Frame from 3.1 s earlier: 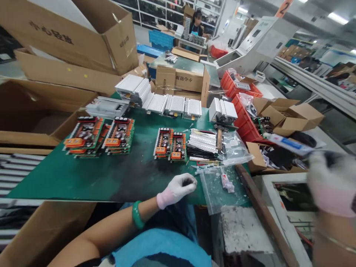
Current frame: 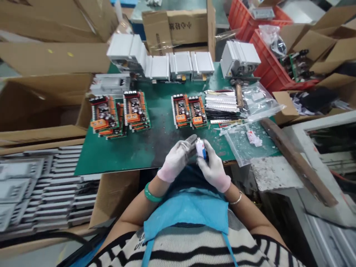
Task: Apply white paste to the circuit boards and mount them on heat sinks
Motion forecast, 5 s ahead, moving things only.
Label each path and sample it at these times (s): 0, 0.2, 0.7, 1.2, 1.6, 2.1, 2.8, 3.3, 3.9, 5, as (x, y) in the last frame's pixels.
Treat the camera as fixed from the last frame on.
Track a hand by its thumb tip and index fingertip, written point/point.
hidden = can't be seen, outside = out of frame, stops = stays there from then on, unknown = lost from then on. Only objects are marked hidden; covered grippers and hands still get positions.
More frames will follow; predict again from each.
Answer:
white and blue paste tube: (201, 150) (192, 155) (193, 156) (193, 159) (191, 157) (193, 153) (195, 153) (206, 145) (216, 137) (210, 152)
orange and green circuit board: (180, 109) (180, 109) (180, 109) (180, 109) (180, 109) (180, 109) (180, 109) (179, 109) (182, 154) (181, 163)
right hand: (198, 159)/(201, 140) (192, 164)/(192, 149) (194, 160)/(196, 155) (194, 161)/(198, 158) (195, 167)/(198, 156) (202, 162)/(203, 155) (207, 152)/(201, 156) unknown

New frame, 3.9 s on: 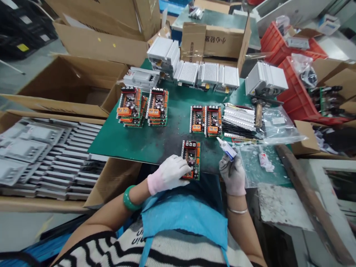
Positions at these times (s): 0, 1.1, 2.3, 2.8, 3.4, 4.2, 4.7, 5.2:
white and blue paste tube: (228, 151) (220, 164) (217, 167) (221, 159) (205, 163) (208, 164) (214, 172) (210, 169)
orange and green circuit board: (191, 159) (190, 168) (190, 168) (191, 161) stops
left hand: (190, 182)/(190, 172) (193, 163)/(195, 160) (193, 164)/(195, 161) (193, 150)/(192, 146) (192, 171)/(194, 152) (192, 170)/(193, 152) (194, 186)/(196, 162) (191, 186)/(191, 162)
right hand: (239, 156)/(233, 150) (233, 172)/(231, 166) (227, 175)/(227, 174) (234, 167)/(233, 162) (215, 170)/(212, 166) (218, 171)/(216, 169) (227, 178)/(224, 176) (221, 173)/(219, 171)

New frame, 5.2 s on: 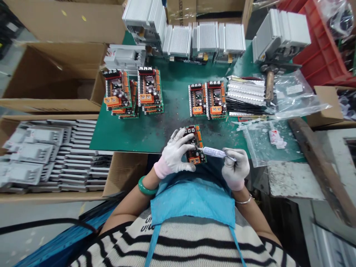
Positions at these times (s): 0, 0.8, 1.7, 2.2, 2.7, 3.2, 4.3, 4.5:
white and blue paste tube: (215, 153) (227, 165) (228, 158) (233, 142) (234, 141) (236, 141) (224, 146) (223, 148)
orange and green circuit board: (194, 145) (192, 142) (189, 138) (157, 94) (142, 81) (140, 79) stops
orange and green circuit board: (197, 99) (197, 99) (197, 99) (197, 99) (197, 99) (194, 113) (193, 156) (193, 156)
left hand: (197, 172)/(195, 147) (198, 162)/(192, 159) (196, 157)/(189, 154) (157, 117)/(155, 111) (155, 100)/(141, 86) (195, 128)/(195, 124) (196, 148)/(197, 145) (196, 149)/(198, 146)
right hand: (227, 156)/(225, 154) (244, 171)/(242, 168) (244, 163)/(243, 164) (248, 142)/(246, 142) (248, 142)/(246, 141) (252, 141)/(247, 140) (237, 152)/(238, 151) (235, 154)/(236, 153)

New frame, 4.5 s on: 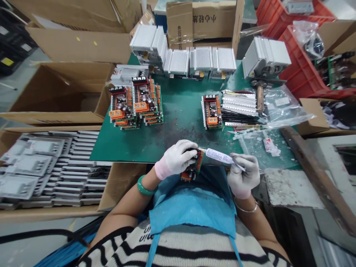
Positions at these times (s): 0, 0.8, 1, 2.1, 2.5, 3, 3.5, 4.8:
white and blue paste tube: (220, 156) (219, 152) (214, 154) (209, 155) (221, 161) (213, 158) (227, 160) (227, 167)
orange and green circuit board: (192, 165) (193, 155) (193, 155) (194, 155) (195, 153) (194, 153) (193, 153) (191, 148)
left hand: (195, 158)/(197, 155) (196, 155)/(193, 138) (195, 162)/(196, 143) (196, 160)/(194, 146) (199, 175)/(198, 153) (198, 178)/(196, 154) (200, 177)/(196, 157) (198, 168)/(192, 164)
right hand: (232, 162)/(233, 161) (230, 157)/(232, 153) (226, 159)/(225, 157) (219, 160)/(219, 158) (235, 164)/(234, 162) (225, 158)/(223, 156) (243, 161)/(241, 159) (243, 170)/(243, 169)

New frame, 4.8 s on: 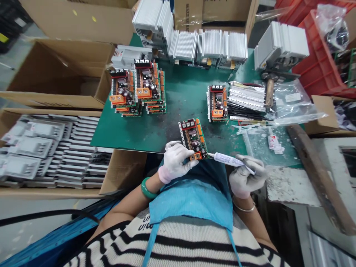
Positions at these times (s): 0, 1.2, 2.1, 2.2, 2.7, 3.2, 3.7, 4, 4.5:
white and blue paste tube: (229, 160) (244, 147) (202, 135) (208, 133) (207, 142) (208, 145) (207, 144) (212, 146) (232, 138)
orange and green circuit board: (193, 139) (183, 97) stops
orange and green circuit board: (217, 102) (210, 113) (200, 137) (200, 137) (200, 137) (200, 137) (200, 137) (200, 137) (197, 143)
left hand: (199, 160)/(193, 156) (209, 137)/(205, 127) (199, 132)/(197, 126) (205, 140)/(201, 137) (211, 151)/(206, 158) (207, 150)/(210, 139) (207, 142)/(205, 135) (212, 150)/(210, 136) (197, 130)/(198, 127)
right hand: (246, 164)/(245, 163) (253, 147)/(247, 144) (216, 144)/(207, 144) (219, 144)/(208, 140) (214, 148)/(206, 148) (215, 145)/(212, 141) (220, 151)/(213, 141) (223, 149)/(217, 141) (238, 147)/(239, 139)

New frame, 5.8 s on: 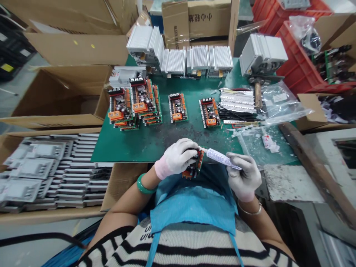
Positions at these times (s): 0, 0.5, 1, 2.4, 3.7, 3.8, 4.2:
white and blue paste tube: (220, 158) (225, 147) (208, 155) (217, 162) (227, 171) (224, 170) (220, 171)
orange and green circuit board: (193, 162) (193, 154) (192, 155) (194, 153) (189, 149) stops
left hand: (196, 157)/(197, 155) (194, 141)/(191, 138) (197, 164)/(196, 146) (201, 180)/(199, 155) (197, 169)/(190, 164) stops
right hand: (228, 165)/(230, 161) (234, 154)/(235, 147) (216, 161)/(214, 156) (226, 166)/(224, 162) (238, 176)/(238, 173) (236, 177)/(236, 174) (230, 180)/(230, 178)

